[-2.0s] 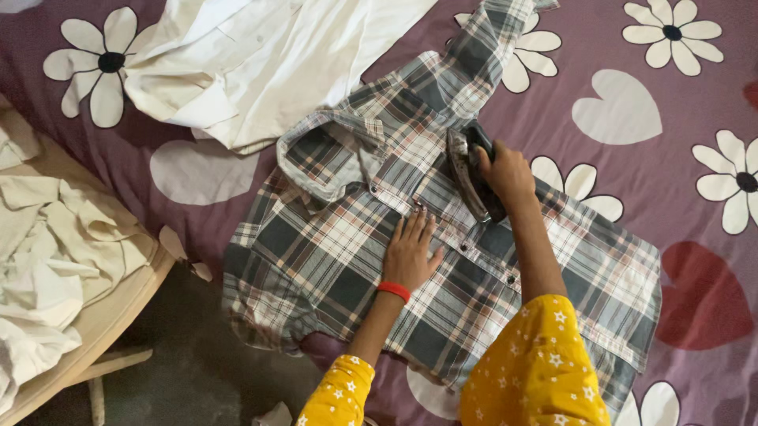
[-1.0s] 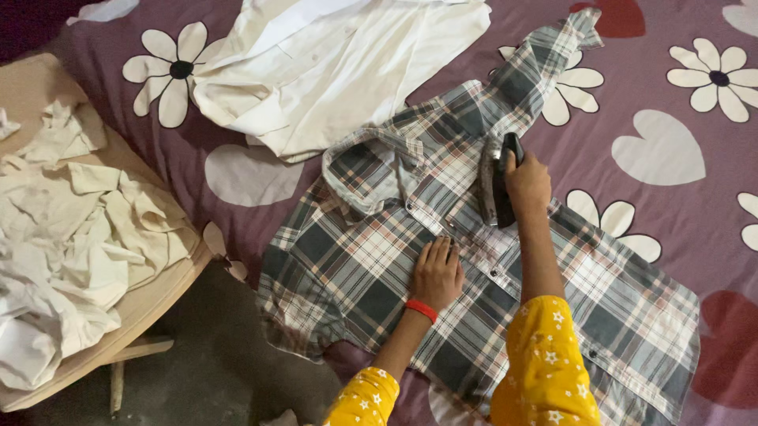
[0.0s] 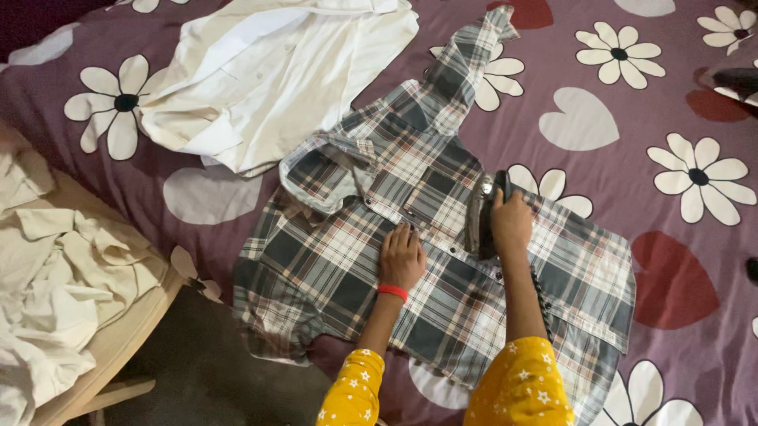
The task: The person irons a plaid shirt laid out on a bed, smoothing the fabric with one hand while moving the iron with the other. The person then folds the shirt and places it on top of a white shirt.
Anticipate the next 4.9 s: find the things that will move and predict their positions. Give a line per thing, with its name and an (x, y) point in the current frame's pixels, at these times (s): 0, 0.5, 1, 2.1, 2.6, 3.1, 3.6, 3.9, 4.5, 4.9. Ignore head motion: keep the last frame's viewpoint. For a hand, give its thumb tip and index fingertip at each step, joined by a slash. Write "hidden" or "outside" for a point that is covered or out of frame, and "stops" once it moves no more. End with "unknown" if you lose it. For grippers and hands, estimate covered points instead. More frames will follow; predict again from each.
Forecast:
black and silver clothes iron: (487, 214) (502, 223) (525, 231) (646, 314) outside (467, 212) (395, 193) (387, 179) (374, 166) (397, 157)
left hand: (419, 244)/(413, 230) (419, 243)/(413, 228) (414, 238)/(410, 225) (410, 234)/(408, 221) (412, 226)/(406, 203) (392, 194)/(392, 173) (355, 184)/(348, 179) (356, 187)/(353, 183) (359, 190)/(340, 162) (364, 192)/(338, 162)
right hand: (499, 190)/(511, 201) (512, 199)/(524, 209) (541, 208)/(550, 220) (676, 297)/(690, 314) outside (473, 199)/(487, 196) (393, 177)/(408, 177) (382, 159)/(395, 160) (369, 146)/(382, 145) (395, 134)/(411, 134)

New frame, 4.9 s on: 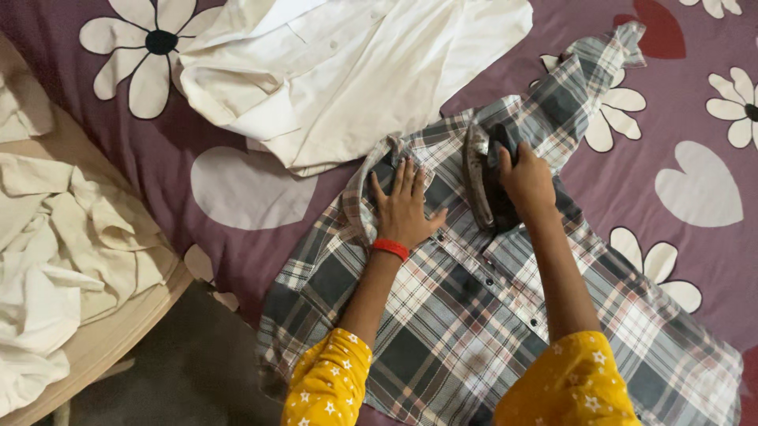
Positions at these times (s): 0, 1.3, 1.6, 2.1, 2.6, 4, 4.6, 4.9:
black and silver clothes iron: (491, 176) (499, 202) (485, 194) (492, 192) (521, 222) (589, 281) (618, 302) (636, 306)
right hand: (501, 148)/(517, 152) (510, 173)/(523, 177) (490, 164)/(502, 171) (501, 161)/(513, 167) (535, 193)/(547, 201) (617, 261)/(639, 262) (651, 283)/(661, 297) (671, 285)/(678, 300)

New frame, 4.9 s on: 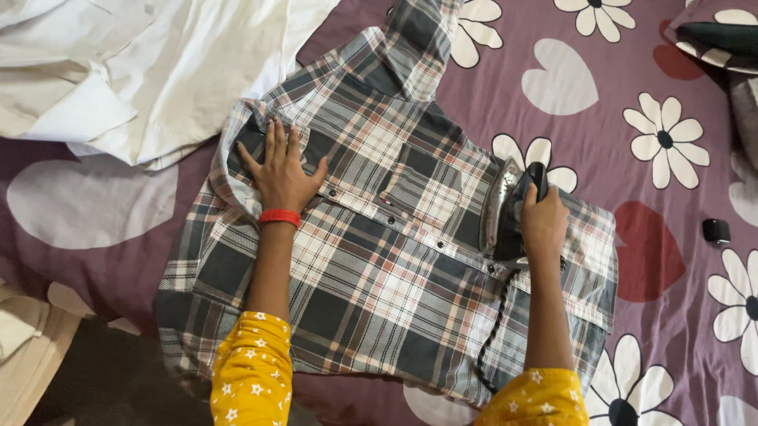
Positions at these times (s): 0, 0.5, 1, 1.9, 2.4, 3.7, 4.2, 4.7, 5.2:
black and silver clothes iron: (513, 212) (528, 226) (545, 236) (568, 236) (576, 249) (446, 223) (331, 158) (317, 152) (328, 151)
left hand: (323, 160)/(291, 127) (322, 157)/(295, 125) (303, 152)/(286, 120) (518, 233)/(524, 205) (514, 234)/(523, 207) (373, 229)/(365, 192) (247, 165)/(214, 131) (255, 182)/(248, 147) (223, 186)/(171, 139)
right hand: (532, 184)/(543, 195) (550, 200)/(560, 212) (570, 212)/(577, 224) (591, 215)/(600, 224) (599, 227)/(609, 231) (453, 212)/(467, 205) (335, 138)/(354, 133) (314, 128)/(329, 126) (321, 124)/(337, 120)

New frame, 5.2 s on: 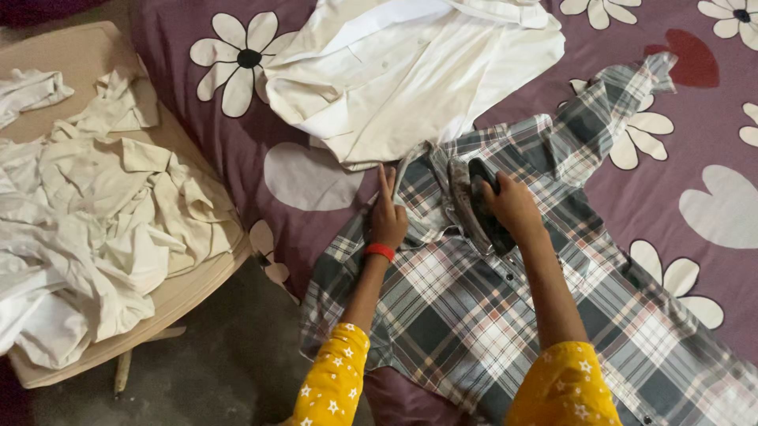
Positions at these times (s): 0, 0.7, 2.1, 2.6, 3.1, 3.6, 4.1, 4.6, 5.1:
black and silver clothes iron: (480, 207) (448, 224) (447, 221) (447, 253) (461, 277) (579, 311) outside outside outside
left hand: (394, 206)/(379, 164) (395, 197)/(368, 167) (393, 192)/(373, 156) (391, 196)/(380, 157) (392, 198)/(384, 157) (389, 194)/(382, 157) (567, 265)/(596, 240) outside outside
right hand: (484, 185)/(496, 186) (448, 209)/(457, 208) (452, 194)/(466, 197) (447, 232)/(456, 227) (465, 260)/(471, 252) (613, 326)/(603, 323) outside outside outside

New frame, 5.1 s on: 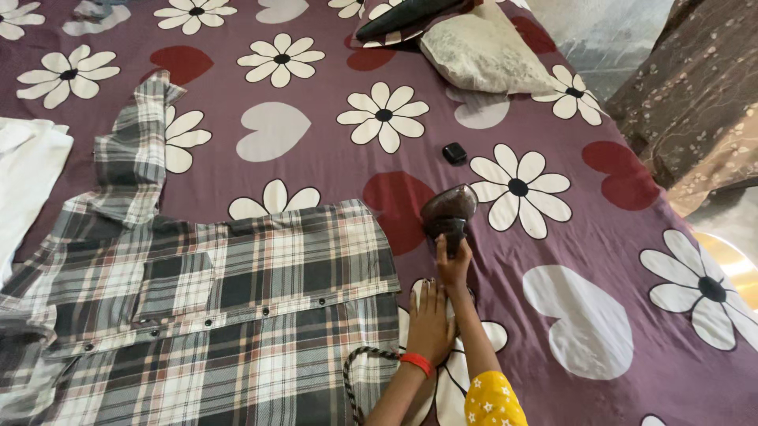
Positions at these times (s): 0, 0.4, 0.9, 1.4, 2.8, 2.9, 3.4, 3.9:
grey plaid shirt: (184, 334) (184, 334) (184, 334) (184, 334) (131, 339) (133, 338) (103, 342) (46, 383)
left hand: (453, 318)/(439, 286) (457, 326)/(440, 292) (448, 325)/(430, 286) (327, 317)/(316, 291) outside outside outside outside
right hand: (441, 237)/(443, 236) (438, 247)/(450, 238) (432, 260)/(465, 239) (328, 304)/(341, 275) outside outside outside outside

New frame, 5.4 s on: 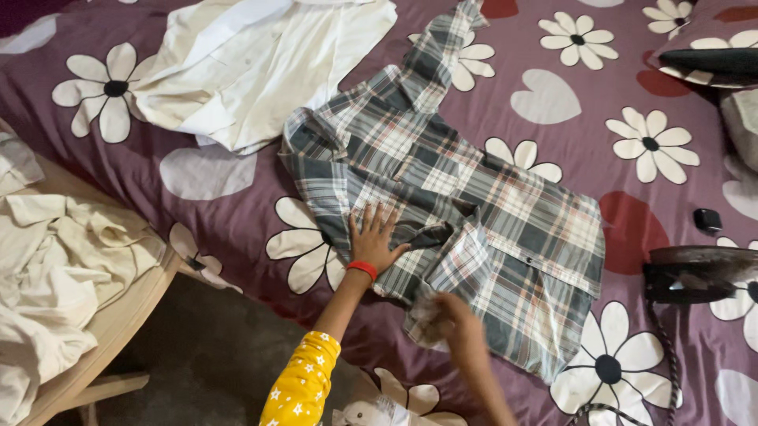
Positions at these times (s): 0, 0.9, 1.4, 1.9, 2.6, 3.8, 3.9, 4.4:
left hand: (409, 247)/(394, 209) (434, 265)/(453, 239) (447, 269)/(462, 250) (347, 217)/(330, 191) (302, 197)/(297, 198) (356, 276)/(368, 261) (386, 259)/(390, 236) (389, 261)/(385, 224)
right hand: (440, 322)/(438, 295) (558, 230)/(603, 231) (597, 250)/(609, 249) (555, 233)/(561, 228) (561, 217)/(564, 223) (594, 251)/(586, 240) (555, 242)/(560, 225) (554, 234)/(562, 213)

